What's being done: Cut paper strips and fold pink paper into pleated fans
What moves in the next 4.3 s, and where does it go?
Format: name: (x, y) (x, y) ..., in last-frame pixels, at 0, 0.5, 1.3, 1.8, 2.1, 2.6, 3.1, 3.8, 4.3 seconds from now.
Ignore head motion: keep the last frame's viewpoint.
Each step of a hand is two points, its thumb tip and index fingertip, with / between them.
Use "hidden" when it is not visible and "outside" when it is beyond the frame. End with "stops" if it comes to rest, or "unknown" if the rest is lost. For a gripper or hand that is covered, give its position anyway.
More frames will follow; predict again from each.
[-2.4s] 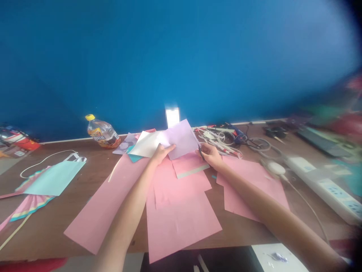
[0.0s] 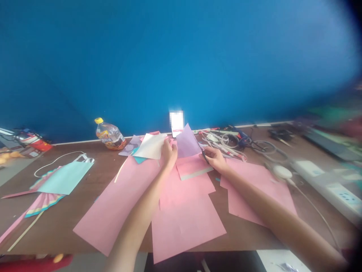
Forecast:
lavender paper sheet: (187, 143) (188, 147) (188, 146) (185, 145) (185, 146) (184, 145) (185, 147) (186, 147) (192, 150)
scissors: (203, 152) (201, 152) (202, 151) (202, 150) (202, 151) (202, 150) (202, 151) (203, 152) (208, 146)
left hand: (174, 144)/(171, 137) (180, 144)/(178, 137) (185, 151)/(183, 140) (176, 143)/(178, 143) (175, 143)/(177, 141) (174, 143)/(177, 140) (176, 145)/(178, 143) (178, 148)/(177, 145) (191, 154)/(192, 149)
right hand: (200, 156)/(200, 153) (199, 158)/(196, 153) (199, 155)/(198, 151) (201, 155)/(198, 150) (200, 155)/(197, 150) (200, 155)/(197, 150) (201, 155)/(198, 151) (201, 154)/(199, 148) (205, 147)/(204, 144)

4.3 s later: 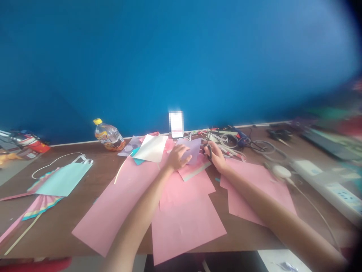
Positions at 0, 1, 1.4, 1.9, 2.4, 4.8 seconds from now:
lavender paper sheet: (191, 150) (185, 146) (165, 135) (161, 136) (157, 138) (200, 152)
scissors: (208, 147) (202, 148) (201, 148) (205, 147) (204, 148) (214, 141)
left hand: (190, 154)/(191, 150) (180, 152)/(181, 148) (163, 143)/(167, 144) (159, 143)/(163, 146) (156, 145)/(159, 146) (192, 153)/(197, 149)
right hand: (205, 147)/(203, 144) (199, 152)/(198, 148) (199, 152)/(199, 149) (202, 152)/(202, 150) (204, 153)/(203, 150) (211, 145)/(209, 144)

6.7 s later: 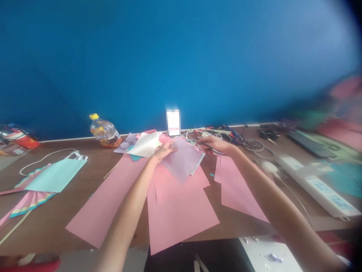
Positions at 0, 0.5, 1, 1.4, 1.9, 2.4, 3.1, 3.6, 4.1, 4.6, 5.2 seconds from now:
scissors: (197, 142) (209, 142) (207, 142) (205, 141) (204, 142) (201, 142) stops
right hand: (201, 146)/(197, 146) (215, 145)/(210, 145) unknown

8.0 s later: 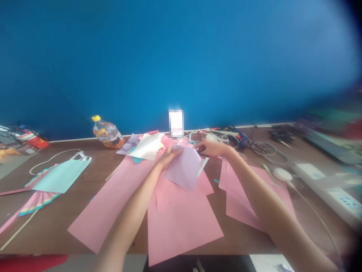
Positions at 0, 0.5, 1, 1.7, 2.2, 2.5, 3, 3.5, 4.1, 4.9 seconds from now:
lavender paper sheet: (184, 166) (185, 167) (185, 168) (185, 170) (185, 170) (186, 168) (186, 169) (185, 169) (181, 169) (137, 176)
scissors: (196, 147) (197, 149) (196, 149) (195, 149) (195, 149) (195, 148) (196, 148) (195, 149) (195, 143) (205, 139)
left hand: (182, 150)/(183, 150) (182, 150)/(182, 151) (181, 148)/(181, 151) (182, 150)/(181, 152) (182, 150)/(181, 152) (181, 149)/(180, 152) (181, 149)/(178, 153) (181, 149)/(179, 153) (177, 152)/(176, 155) (138, 153)/(138, 146)
right hand: (202, 154)/(192, 154) (203, 154)/(193, 153) (204, 154)/(194, 153) (204, 155)/(193, 154) (200, 156)/(191, 154) (202, 156)/(190, 154) (201, 156)/(190, 154) (200, 156)/(189, 153) (198, 150)/(192, 146) (210, 145)/(210, 144)

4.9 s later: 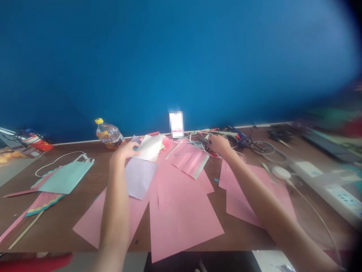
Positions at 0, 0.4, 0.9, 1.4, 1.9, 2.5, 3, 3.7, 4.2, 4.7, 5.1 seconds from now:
lavender paper sheet: (140, 177) (132, 180) stops
folded pink paper with green stripe: (189, 160) (189, 160) (189, 160) (189, 160) (189, 160) (189, 160) (190, 163) (182, 167) (187, 164) (194, 162) (193, 165)
thin lavender paper strip: hidden hidden hidden hidden hidden hidden hidden (190, 145) (196, 128) (193, 148) (189, 152)
left hand: (139, 154)/(140, 147) (168, 156)/(170, 157) (167, 156)/(170, 157) (160, 151)/(160, 152) (147, 139)/(150, 139) (173, 149)/(170, 151) (176, 158)/(177, 153) (171, 154)/(171, 152) (176, 156)/(176, 147) (184, 147)/(184, 146) (182, 147)/(180, 151)
right hand: (210, 145)/(210, 144) (194, 149)/(192, 150) (191, 154)/(188, 152) (190, 153)/(189, 155) (190, 151)/(189, 154) (191, 149)/(190, 152) (190, 149)/(188, 152) (195, 147)/(193, 149) (203, 133)/(202, 136) (191, 139)/(193, 143) (187, 148)/(189, 150)

